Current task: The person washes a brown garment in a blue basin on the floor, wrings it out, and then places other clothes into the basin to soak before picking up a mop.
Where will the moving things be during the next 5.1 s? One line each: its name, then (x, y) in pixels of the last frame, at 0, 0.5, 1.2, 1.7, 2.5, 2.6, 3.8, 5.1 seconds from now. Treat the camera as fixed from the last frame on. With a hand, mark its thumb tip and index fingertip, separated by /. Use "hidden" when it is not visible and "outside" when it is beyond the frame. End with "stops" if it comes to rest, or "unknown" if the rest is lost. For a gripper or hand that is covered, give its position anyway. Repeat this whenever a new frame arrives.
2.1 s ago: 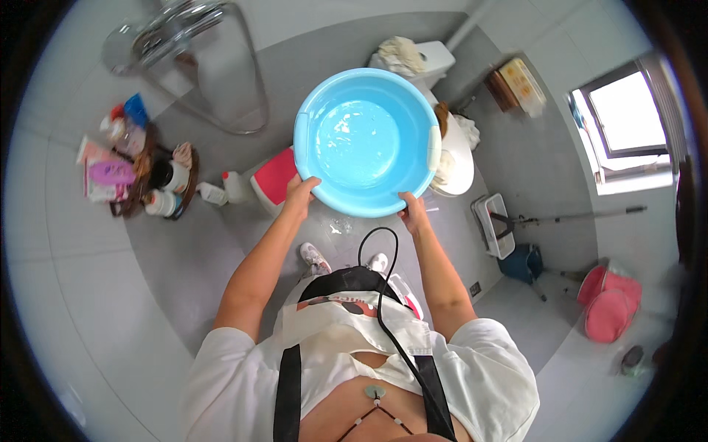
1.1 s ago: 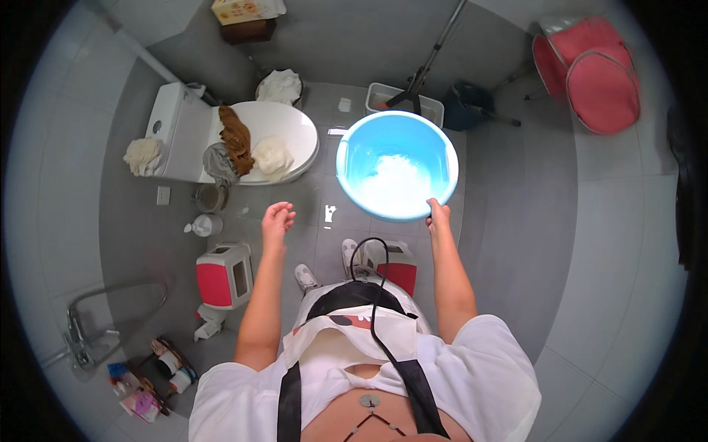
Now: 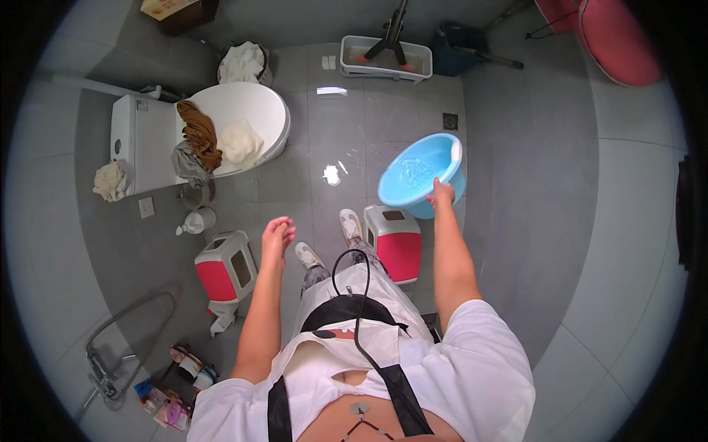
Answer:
blue plastic basin: (423, 176) (495, 168) (355, 117) (191, 193) (178, 244) (179, 244) (181, 233) (216, 225)
white and cream garment: (111, 181) (111, 181) (111, 181) (111, 181) (111, 181) (111, 181) (175, 231) (236, 243)
left hand: (284, 223)/(286, 218) (271, 226)/(272, 221) (209, 235)/(210, 230) (178, 240)/(194, 234) (194, 286)/(197, 284) (196, 286)/(199, 284) (201, 276)/(202, 275) (230, 271)/(228, 269)
right hand: (436, 177)/(437, 183) (476, 182)/(485, 180) (372, 129)/(389, 140) (219, 161)/(226, 168) (138, 183)/(108, 176) (138, 182)/(108, 175) (156, 241)/(147, 222) (228, 124)/(237, 108)

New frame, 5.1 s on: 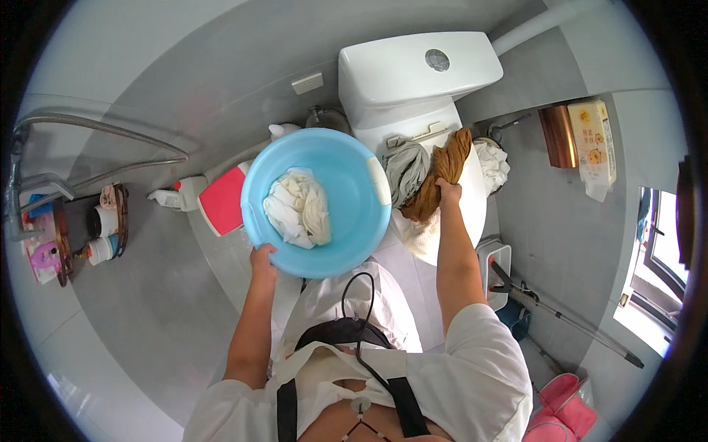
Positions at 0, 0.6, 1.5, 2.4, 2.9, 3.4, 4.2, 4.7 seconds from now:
blue plastic basin: (316, 202) (315, 212) (299, 217) (303, 214) (307, 209) (318, 219) (305, 204) (310, 203)
cream knitted cloth: (421, 233) (426, 225) (549, 328) (305, 211) (302, 212) (322, 216) (311, 202) (311, 202)
left hand: (272, 249)/(268, 236) (272, 254)/(268, 243) (256, 254)/(251, 246) (255, 259)/(250, 247) (263, 258)/(258, 247) (268, 265)/(263, 251) (263, 257)/(260, 243) (271, 251)/(268, 239)
right hand: (435, 180)/(449, 181) (424, 230)/(437, 227) (647, 340)/(657, 281) (332, 203)/(344, 177) (289, 269)/(275, 263) (316, 204)/(325, 182) (427, 189)/(447, 179) (406, 171)/(434, 151)

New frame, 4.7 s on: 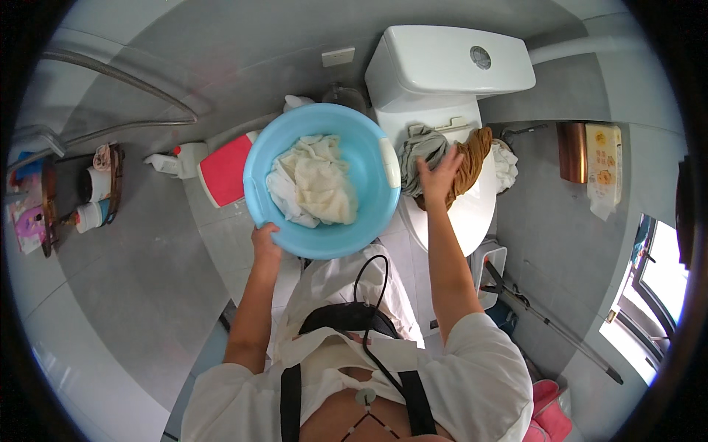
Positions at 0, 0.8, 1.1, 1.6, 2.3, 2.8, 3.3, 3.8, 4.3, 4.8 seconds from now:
blue plastic basin: (322, 181) (311, 185) (307, 185) (313, 187) (323, 186) (312, 180) (316, 181) (340, 186) (323, 199) (249, 196)
grey garment: (420, 157) (372, 177) (321, 180) (321, 180) (316, 182) (215, 170) stops
brown garment: (469, 161) (469, 161) (469, 161) (469, 161) (469, 161) (459, 174) (464, 180) (384, 189) (247, 160) (247, 160)
left hand: (276, 227)/(272, 215) (272, 233)/(264, 219) (262, 236)/(256, 220) (273, 238)/(272, 226) (280, 230)/(274, 217) (265, 225)/(261, 211) (270, 219)/(264, 207) (279, 224)/(273, 209) (273, 233)/(267, 219) (222, 239)/(217, 228)
right hand: (425, 163)/(456, 147) (398, 217)/(401, 178) (376, 206)/(379, 183) (426, 169)/(437, 153) (320, 207)/(315, 185) (447, 187)/(478, 194) (464, 188)/(470, 175) (409, 191)/(420, 171) (388, 206)/(394, 204) (307, 179)/(315, 168)

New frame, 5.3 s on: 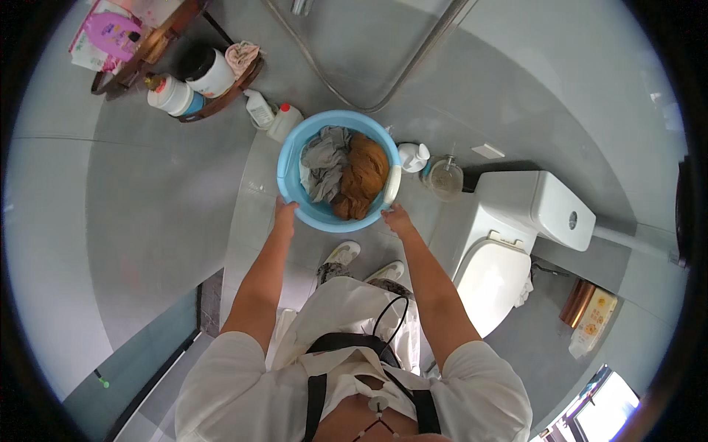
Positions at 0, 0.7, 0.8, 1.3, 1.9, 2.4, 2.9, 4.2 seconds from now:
left hand: (296, 203)/(284, 192) (370, 237)/(387, 225) (397, 252)/(415, 240) (396, 385)/(411, 382) (336, 426)/(342, 427) (376, 423)/(382, 423) (446, 421)/(450, 420) (468, 399)/(472, 397)
right hand: (381, 212)/(387, 208) (470, 321)/(475, 310) (471, 354)/(478, 344) (352, 437)/(354, 431) outside outside outside outside

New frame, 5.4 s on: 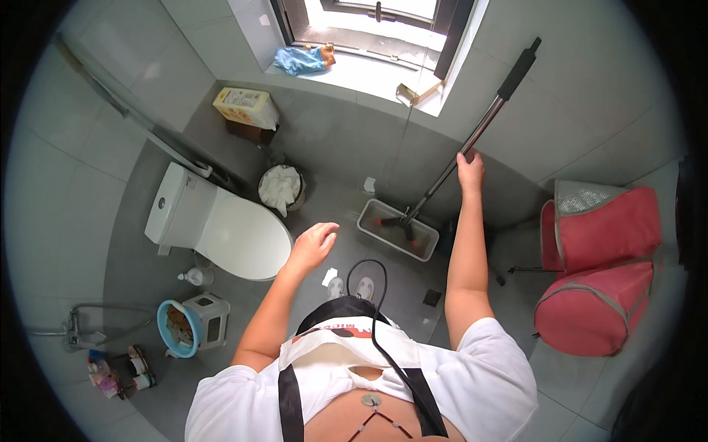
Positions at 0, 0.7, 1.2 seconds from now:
long-handled mop: (461, 158) (430, 298) (415, 283)
left hand: (333, 235)/(335, 226) (363, 243)/(368, 238) (382, 252)/(386, 248)
right hand: (458, 153)/(472, 149) (412, 271)/(420, 270) (405, 286)/(410, 289)

